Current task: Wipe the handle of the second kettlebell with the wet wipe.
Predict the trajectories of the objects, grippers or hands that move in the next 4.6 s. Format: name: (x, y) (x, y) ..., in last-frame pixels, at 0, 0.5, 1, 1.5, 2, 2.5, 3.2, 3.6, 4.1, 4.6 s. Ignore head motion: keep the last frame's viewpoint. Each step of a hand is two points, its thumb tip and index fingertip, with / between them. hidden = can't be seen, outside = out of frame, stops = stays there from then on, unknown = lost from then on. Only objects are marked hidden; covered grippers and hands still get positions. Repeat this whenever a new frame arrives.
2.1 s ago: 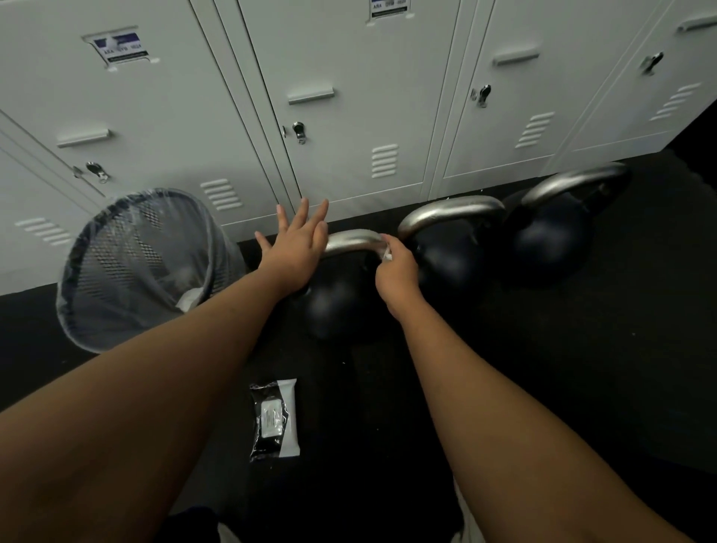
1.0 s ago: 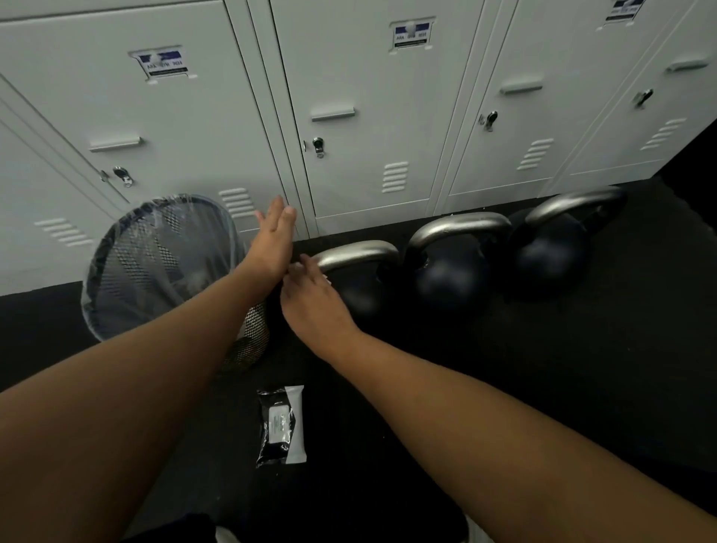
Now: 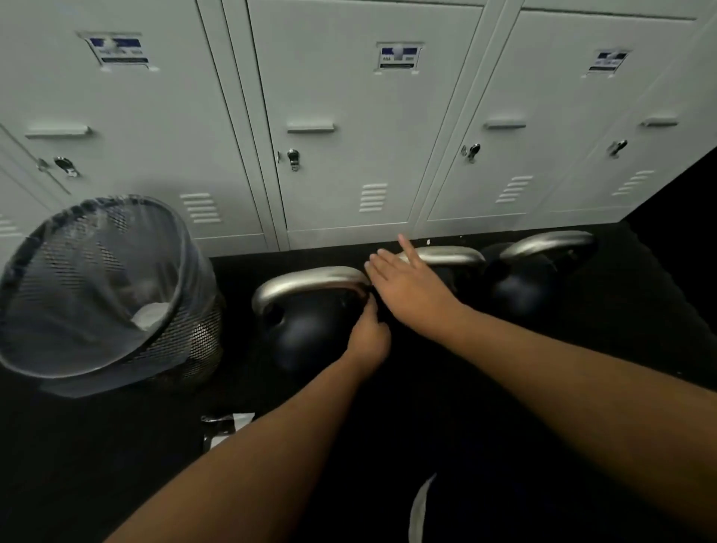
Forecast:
white wet wipe: (378, 250) (385, 270) (395, 268) (405, 261) (380, 281) (373, 300) (376, 279) (378, 267) stops
left hand: (386, 326)/(376, 291) (386, 326)/(385, 280) (378, 327)/(375, 275) (377, 328)/(377, 280) (373, 327)/(386, 306) (373, 342)/(390, 324) (386, 345)/(394, 320) (396, 315)/(406, 305) (396, 312)/(392, 281) (391, 318)/(386, 277)
right hand: (388, 284)/(373, 262) (396, 310)/(367, 274) (399, 308)/(371, 267) (400, 288)/(380, 259) (392, 319)/(377, 291) (396, 326)/(378, 298) (392, 320)/(378, 301) (393, 309)/(382, 283) (381, 291)/(371, 259) (386, 286)/(379, 255)

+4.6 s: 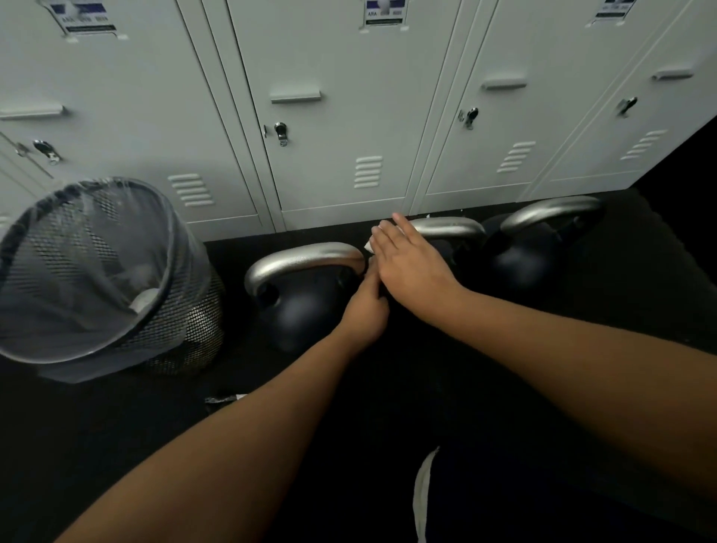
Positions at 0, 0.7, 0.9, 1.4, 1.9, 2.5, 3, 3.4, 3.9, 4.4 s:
white wet wipe: (371, 245) (421, 303) (436, 268) (394, 259) (405, 249) (405, 236) (401, 227) (414, 233) (406, 226) (394, 223)
left hand: (388, 294)/(382, 253) (375, 282)/(380, 247) (383, 265)/(384, 225) (373, 262)/(387, 228) (373, 264)/(389, 232) (371, 266)/(393, 232) (375, 263)/(397, 232) (377, 260)/(397, 228) (375, 263)/(397, 227) (374, 265)/(394, 227)
right hand: (382, 262)/(373, 230) (444, 309)/(429, 282) (444, 288)/(436, 259) (394, 268)/(383, 243) (397, 272)/(399, 238) (423, 270)/(408, 221) (393, 269)/(401, 222) (389, 267)/(391, 237) (405, 264)/(393, 223) (402, 250)/(395, 223)

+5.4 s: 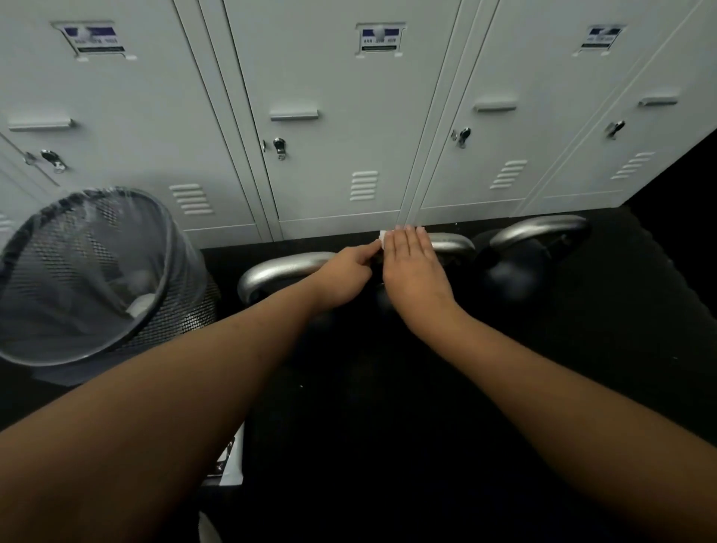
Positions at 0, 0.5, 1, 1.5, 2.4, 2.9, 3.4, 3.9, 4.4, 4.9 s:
white wet wipe: (385, 237) (391, 288) (408, 266) (407, 274) (399, 227) (399, 230) (404, 235) (408, 233) (393, 238) (403, 268)
left hand: (364, 276)/(387, 241) (365, 272)/(377, 240) (364, 274)/(378, 239) (365, 273)/(379, 237) (392, 269)/(397, 222) (377, 268)/(400, 217) (384, 274)/(397, 220) (385, 276)/(396, 223) (380, 240)/(396, 244) (367, 238)/(375, 249)
right hand: (398, 261)/(396, 225) (408, 311)/(393, 275) (405, 275)/(413, 259) (408, 296)/(414, 250) (409, 249)/(408, 211) (411, 252)/(408, 211) (420, 261)/(415, 219) (429, 248)/(418, 207) (411, 263)/(403, 233) (377, 264)/(371, 239)

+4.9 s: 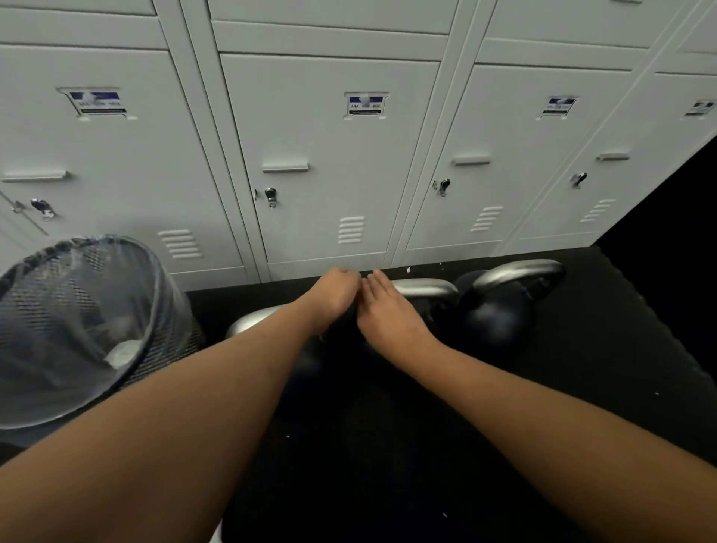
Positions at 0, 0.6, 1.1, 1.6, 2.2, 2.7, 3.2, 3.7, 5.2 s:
white wet wipe: (391, 312) (403, 346) (388, 314) (401, 304) (417, 301) (441, 304) (403, 304) (407, 302) (413, 268)
left hand: (356, 285)/(364, 295) (370, 288)/(384, 277) (369, 295)/(384, 280) (385, 291)/(383, 279) (383, 293)/(381, 280) (383, 294)/(381, 281) (383, 294)/(382, 281) (384, 293)/(381, 280) (395, 295)/(407, 269)
right hand: (366, 309)/(359, 284) (412, 354)/(407, 328) (380, 330)/(390, 295) (398, 321)/(396, 316) (401, 310)/(402, 317) (432, 305)/(435, 315) (407, 313)/(407, 301) (405, 310)/(399, 300) (415, 298)/(412, 259)

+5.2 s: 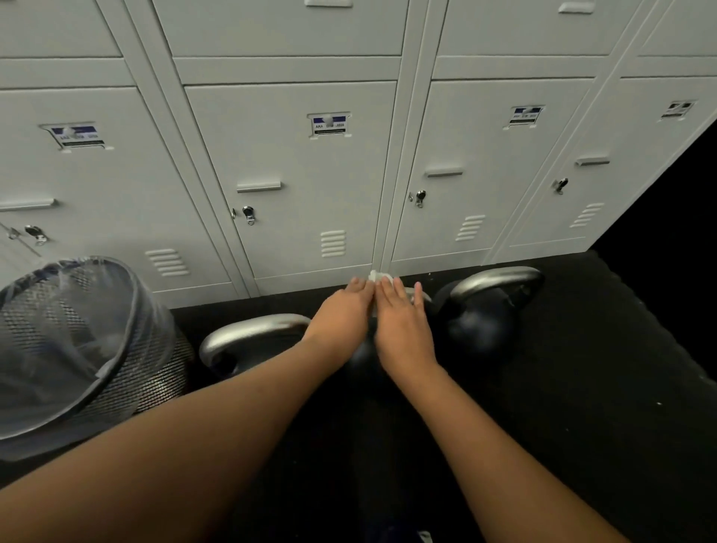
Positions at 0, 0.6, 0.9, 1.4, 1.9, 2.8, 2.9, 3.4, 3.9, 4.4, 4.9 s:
white wet wipe: (381, 279) (388, 284) (386, 292) (388, 286) (385, 291) (382, 287) (377, 282) (377, 290) (353, 289) (387, 282) (396, 293)
left hand: (364, 306)/(377, 281) (363, 306)/(366, 289) (358, 308)/(363, 300) (367, 307)/(367, 297) (365, 304)/(364, 295) (367, 301)/(360, 298) (364, 299)/(361, 298) (369, 301)/(362, 300) (330, 327)/(323, 304) (369, 297)/(369, 299) (379, 289)/(376, 284)
right hand: (383, 309)/(380, 271) (400, 332)/(390, 300) (405, 321)/(399, 281) (395, 322)/(394, 294) (402, 299)/(395, 265) (388, 356)/(385, 302) (385, 333)/(383, 284) (398, 303)/(388, 280) (365, 307)/(356, 289) (399, 329)/(391, 291) (416, 307)/(403, 271)

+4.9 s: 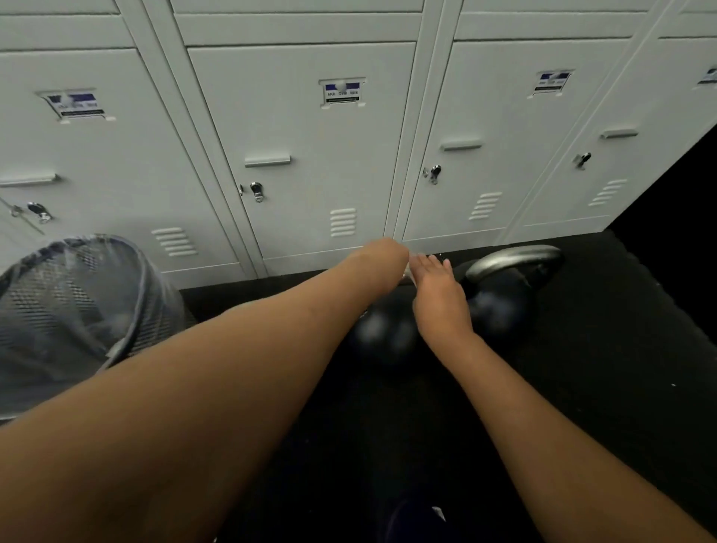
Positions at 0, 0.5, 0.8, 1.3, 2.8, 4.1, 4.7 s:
white wet wipe: (410, 272) (416, 268) (412, 268) (420, 268) (446, 303) (437, 301) (434, 299)
left hand: (394, 268)/(390, 263) (383, 283)/(385, 275) (383, 281)/(386, 277) (383, 283)/(384, 276) (392, 280)/(412, 257) (392, 282)/(411, 257) (393, 282)/(403, 262)
right hand: (432, 287)/(418, 250) (442, 292)/(429, 250) (439, 288)/(422, 248) (434, 304)/(427, 256) (437, 303)/(432, 282) (419, 289)/(418, 297) (424, 290)/(421, 297)

